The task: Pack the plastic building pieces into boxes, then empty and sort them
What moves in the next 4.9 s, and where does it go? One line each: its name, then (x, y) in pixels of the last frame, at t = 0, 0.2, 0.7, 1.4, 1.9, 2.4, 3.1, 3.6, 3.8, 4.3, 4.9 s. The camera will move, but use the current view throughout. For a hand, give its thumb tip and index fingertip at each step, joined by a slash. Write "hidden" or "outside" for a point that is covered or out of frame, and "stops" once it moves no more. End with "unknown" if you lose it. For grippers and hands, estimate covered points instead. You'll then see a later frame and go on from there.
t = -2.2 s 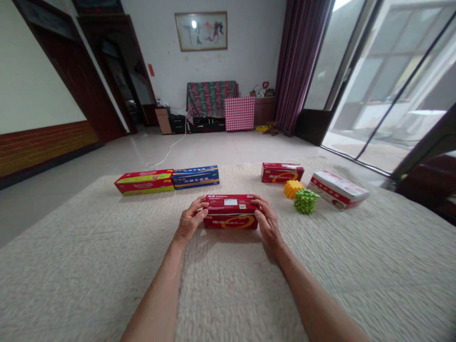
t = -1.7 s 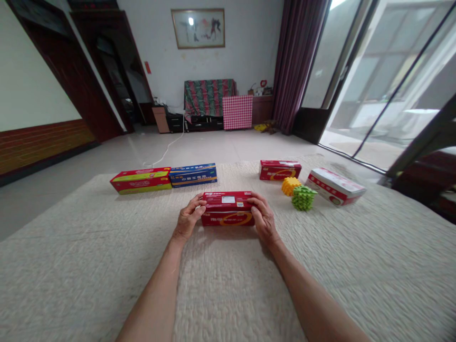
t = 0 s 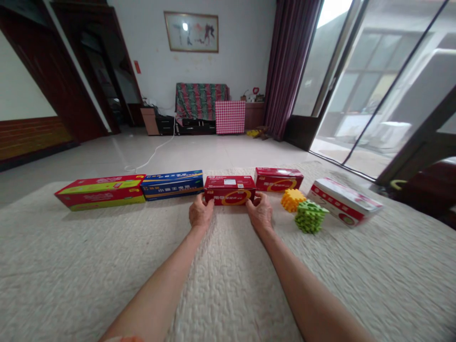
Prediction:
red battery box: (229, 190) (228, 187) (227, 182) stops
red battery box: (278, 180) (278, 180) (278, 180) (278, 179) (276, 176) (273, 173) outside outside outside outside outside
left hand: (211, 199)/(207, 195) (210, 196)/(206, 194) (212, 198)/(213, 192) (211, 200)/(214, 195) (211, 199)/(214, 195) (209, 201)/(209, 197) (193, 321)/(192, 264) outside/(198, 279) outside/(195, 276) outside/(197, 274) outside/(192, 266)
right hand: (248, 199)/(253, 194) (247, 196)/(252, 191) (246, 196)/(245, 189) (263, 183)/(262, 176) (266, 176)/(263, 175) (256, 182)/(249, 182) outside (270, 326)/(262, 302) (272, 329)/(261, 297) outside/(268, 306) (284, 336)/(277, 316)

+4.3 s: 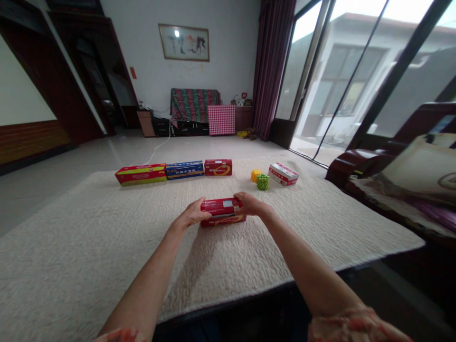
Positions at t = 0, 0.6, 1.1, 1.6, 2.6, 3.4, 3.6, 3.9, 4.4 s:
red battery box: (223, 211) (222, 211) (223, 211) (224, 207) (229, 186) stops
left hand: (209, 215)/(206, 198) (206, 214)/(203, 196) (206, 212)/(203, 197) (207, 205)/(208, 199) (218, 176)/(216, 181) (215, 176)/(212, 181) (213, 176)/(212, 180) (213, 176)/(209, 168) (220, 183)/(224, 179)
right hand: (236, 212)/(234, 203) (237, 206)/(236, 204) (237, 199)/(238, 193) (238, 195)/(238, 194) (237, 178)/(241, 168) (246, 177)/(244, 178) (246, 178)/(243, 178) (244, 177)/(240, 178) (243, 180)/(240, 180)

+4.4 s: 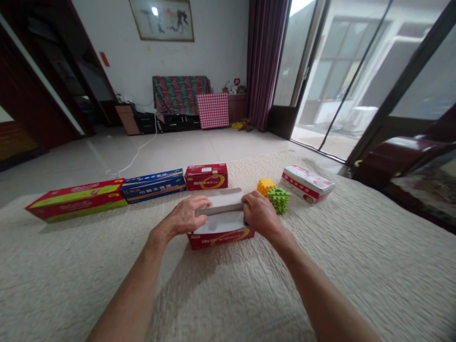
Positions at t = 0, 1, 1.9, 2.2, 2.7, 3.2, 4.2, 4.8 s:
green triangular building piece: hidden hidden (273, 194) (275, 192) (278, 233) (272, 245) stops
green slotted square building piece: hidden hidden hidden hidden (278, 194) (278, 194) (278, 189) (233, 209)
left hand: (206, 217)/(214, 206) (187, 218)/(199, 207) (188, 218)/(199, 208) (188, 218)/(199, 207) (189, 217)/(199, 206) (187, 212)/(195, 202) (174, 196)/(175, 192) (202, 208)/(208, 207)
right hand: (247, 204)/(241, 204) (270, 192)/(272, 182) (272, 197)/(273, 191) (275, 191)/(273, 189) (280, 236)/(272, 225) (277, 198)/(281, 190) (279, 195)/(281, 188) (232, 219)/(238, 219)

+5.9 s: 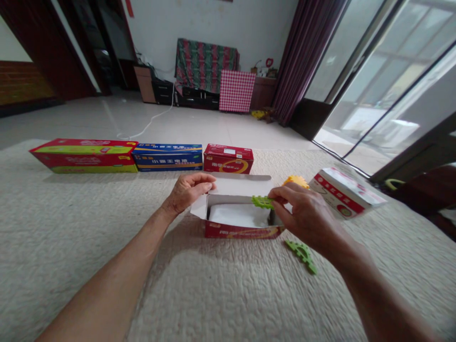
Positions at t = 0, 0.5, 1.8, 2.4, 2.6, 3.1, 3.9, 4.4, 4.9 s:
green slotted square building piece: (263, 202) (264, 202) (265, 209) (246, 200) (222, 205) (223, 209) (223, 215) stops
right hand: (274, 202)/(269, 205) (277, 201)/(273, 204) (279, 205)/(275, 212) (262, 197)/(257, 203) (235, 201)/(231, 208) (240, 204)/(235, 210) (243, 214)/(237, 220) (279, 206)/(275, 211) (307, 261)/(297, 245)

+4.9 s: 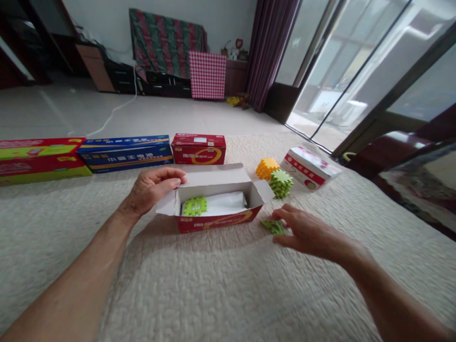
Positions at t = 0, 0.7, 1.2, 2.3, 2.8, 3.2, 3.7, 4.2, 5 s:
green solid square building piece: (281, 178) (283, 178) (288, 180) (238, 187) (236, 200) (235, 205) stops
green square frame building piece: hidden hidden hidden hidden hidden hidden (280, 179) (281, 180) (208, 193)
right hand: (279, 236)/(271, 223) (278, 184)/(281, 173) (285, 189)/(289, 179) (246, 200)/(240, 186) (243, 208)/(237, 199) (244, 208)/(240, 200) (287, 177)/(286, 177) (288, 187)/(278, 179) (216, 205)/(208, 193)

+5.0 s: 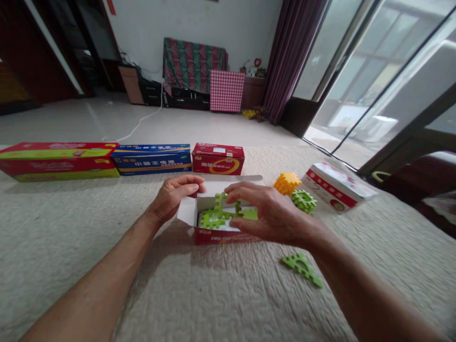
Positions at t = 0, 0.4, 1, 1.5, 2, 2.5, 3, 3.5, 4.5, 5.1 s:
red battery box: (228, 220) (231, 218) (232, 218) (232, 218) (232, 218) (232, 218) (236, 219) (235, 221) (237, 219) (226, 218)
green square frame building piece: (228, 205) (264, 206) (255, 216) (252, 219) (252, 220) (252, 220) (257, 218) (257, 218) (257, 218) hidden
green perforated square building piece: (304, 198) (304, 198) (304, 198) (304, 198) (304, 198) (304, 198) (304, 198) (304, 198) (299, 190) (212, 217)
right hand: (237, 219)/(229, 205) (271, 220)/(265, 208) (265, 217)/(261, 220) (261, 220)/(258, 227) (257, 222)/(264, 236) (256, 214)/(263, 229) (304, 193)/(295, 192) (319, 208)/(296, 193) (295, 201)/(289, 183) (220, 222)/(217, 202)

